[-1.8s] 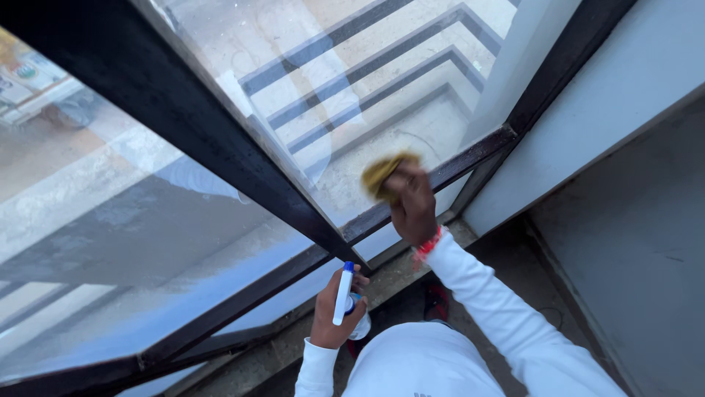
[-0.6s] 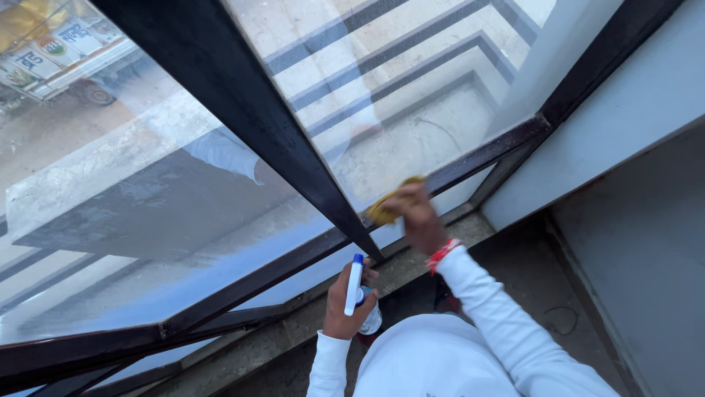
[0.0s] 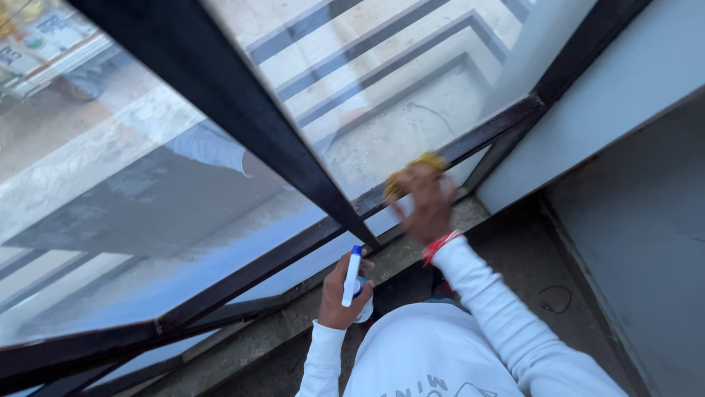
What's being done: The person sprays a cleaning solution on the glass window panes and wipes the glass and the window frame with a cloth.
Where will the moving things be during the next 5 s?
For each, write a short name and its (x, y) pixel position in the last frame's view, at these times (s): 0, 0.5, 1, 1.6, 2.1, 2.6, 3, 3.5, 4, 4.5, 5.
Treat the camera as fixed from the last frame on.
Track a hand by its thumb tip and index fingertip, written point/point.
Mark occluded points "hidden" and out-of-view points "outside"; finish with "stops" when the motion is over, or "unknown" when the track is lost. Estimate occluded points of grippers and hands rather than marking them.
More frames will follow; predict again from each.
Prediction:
spray bottle with white and blue nozzle: (356, 286) (343, 305) (339, 302) (348, 294) (344, 299) (343, 309) (341, 310) (344, 305) (355, 304) (354, 309) (361, 303)
yellow cloth: (414, 176) (492, 134) (478, 161) (424, 184) (389, 217) (406, 216) (462, 175) (481, 177) (449, 195) (404, 218) (425, 221)
left hand: (369, 283)/(362, 249) (357, 299)/(347, 267) (356, 296)/(345, 262) (364, 291)/(355, 257) (360, 298)/(351, 264) (358, 304)/(349, 270) (359, 305)/(349, 271) (363, 299)/(352, 266) (371, 301)/(362, 266) (369, 304)/(359, 270) (374, 306)/(368, 280)
right hand: (399, 197)/(406, 175) (461, 145)/(468, 139) (455, 168)/(461, 161) (421, 187)/(428, 181) (390, 213)/(396, 204) (411, 208)/(418, 197) (457, 171)/(465, 170) (481, 171)/(486, 167) (452, 191)/(456, 185) (401, 216)/(406, 208) (424, 216)/(430, 209)

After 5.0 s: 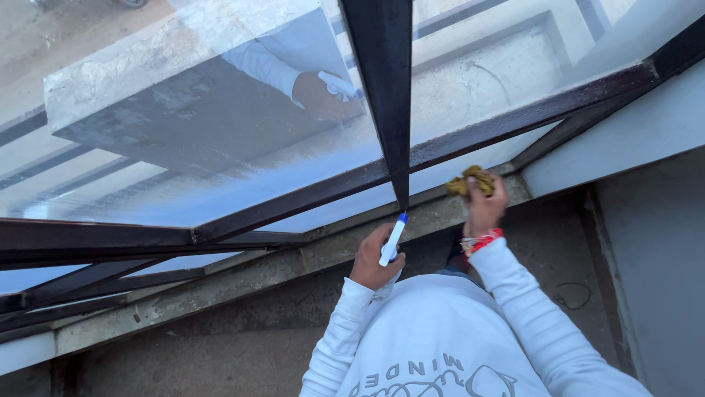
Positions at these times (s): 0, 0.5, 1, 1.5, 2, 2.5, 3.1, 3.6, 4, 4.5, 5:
spray bottle with white and blue nozzle: (389, 250) (363, 259) (363, 262) (375, 254) (365, 251) (373, 251) (411, 232) (410, 234) (406, 241) (385, 250) (354, 261)
yellow cloth: (470, 183) (429, 176) (477, 144) (438, 145) (472, 134) (559, 109) (564, 100) (506, 129) (545, 119) (538, 142) (422, 187)
left hand: (402, 256)/(401, 230) (379, 261)/(371, 228) (377, 264)/(370, 230) (389, 257)/(384, 223) (379, 252)/(372, 219) (390, 252)/(386, 217) (425, 234)/(428, 198) (426, 238)/(425, 203) (419, 243)/(417, 207) (400, 252)/(394, 217) (366, 266)/(360, 241)
right hand: (471, 179)/(479, 172) (420, 173)/(433, 169) (454, 155)/(461, 134) (422, 158)/(424, 141) (449, 142)/(462, 131) (531, 118)/(551, 105) (552, 105)/(578, 97) (501, 136)/(510, 123) (508, 138)/(551, 114) (521, 150)/(533, 144) (422, 195)/(425, 182)

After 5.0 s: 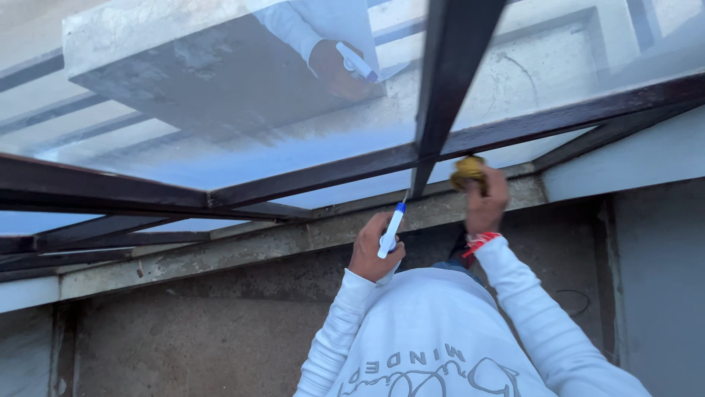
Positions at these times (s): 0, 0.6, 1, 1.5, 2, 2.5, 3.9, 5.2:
spray bottle with white and blue nozzle: (389, 239) (360, 242) (371, 242) (380, 250) (351, 243) (332, 246) (322, 249) (256, 262)
yellow cloth: (469, 173) (430, 167) (472, 133) (416, 200) (407, 197) (409, 141) (404, 148) (379, 148)
left hand: (400, 246)/(398, 219) (373, 249)/(369, 216) (384, 251)/(382, 218) (395, 251)/(388, 219) (369, 243)/(357, 212) (348, 250)/(341, 218) (339, 251)/(330, 220) (274, 264)/(268, 232)
right hand: (468, 181)/(474, 168) (442, 166)/(446, 158) (462, 141)/(471, 140) (415, 205)/(422, 195) (400, 218)/(411, 193) (388, 181)/(399, 140) (375, 174)/(400, 147) (361, 176)/(373, 146)

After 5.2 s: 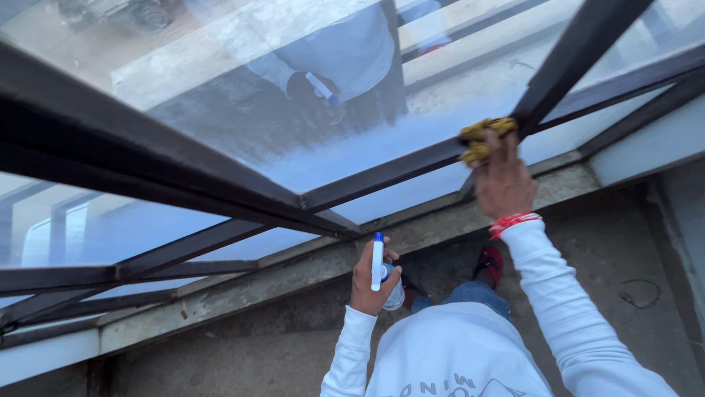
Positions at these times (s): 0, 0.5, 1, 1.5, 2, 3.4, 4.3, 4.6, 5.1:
spray bottle with white and blue nozzle: (381, 271) (381, 273) (421, 254) (437, 240) (436, 247) (406, 248) (391, 241) (376, 259) (373, 260)
yellow cloth: (487, 139) (401, 176) (466, 167) (491, 151) (546, 146) (552, 121) (424, 162) (500, 133) (399, 174)
left hand: (399, 271)/(387, 240) (398, 272)/(385, 241) (437, 253)/(426, 221) (455, 241)/(441, 210) (449, 250)/(442, 221) (423, 247)/(414, 215) (406, 245)/(393, 216) (391, 260)/(377, 232) (387, 263)/(375, 233)
right hand: (469, 170)/(480, 137) (416, 195)/(401, 179) (475, 176)/(476, 164) (491, 156)/(494, 148) (548, 143)/(559, 140) (507, 142)/(526, 120) (416, 194)/(420, 163) (469, 156)/(489, 128) (396, 211)/(392, 178)

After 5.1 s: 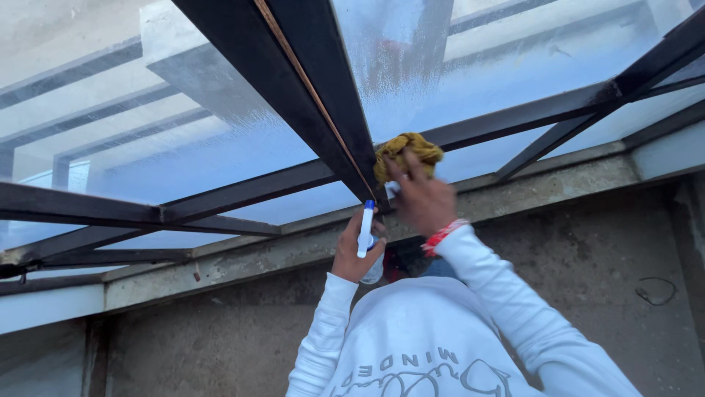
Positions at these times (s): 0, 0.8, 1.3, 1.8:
spray bottle with white and blue nozzle: (368, 239) (332, 258) (324, 254) (346, 245)
yellow cloth: (407, 156) (469, 149) (376, 169) (447, 174)
left hand: (382, 244)/(374, 212) (352, 254)/(341, 222) (342, 256)/(333, 223) (359, 253)/(357, 222)
right hand: (398, 193)/(399, 159) (450, 178)/(462, 141) (360, 204)/(381, 171) (454, 171)/(456, 165)

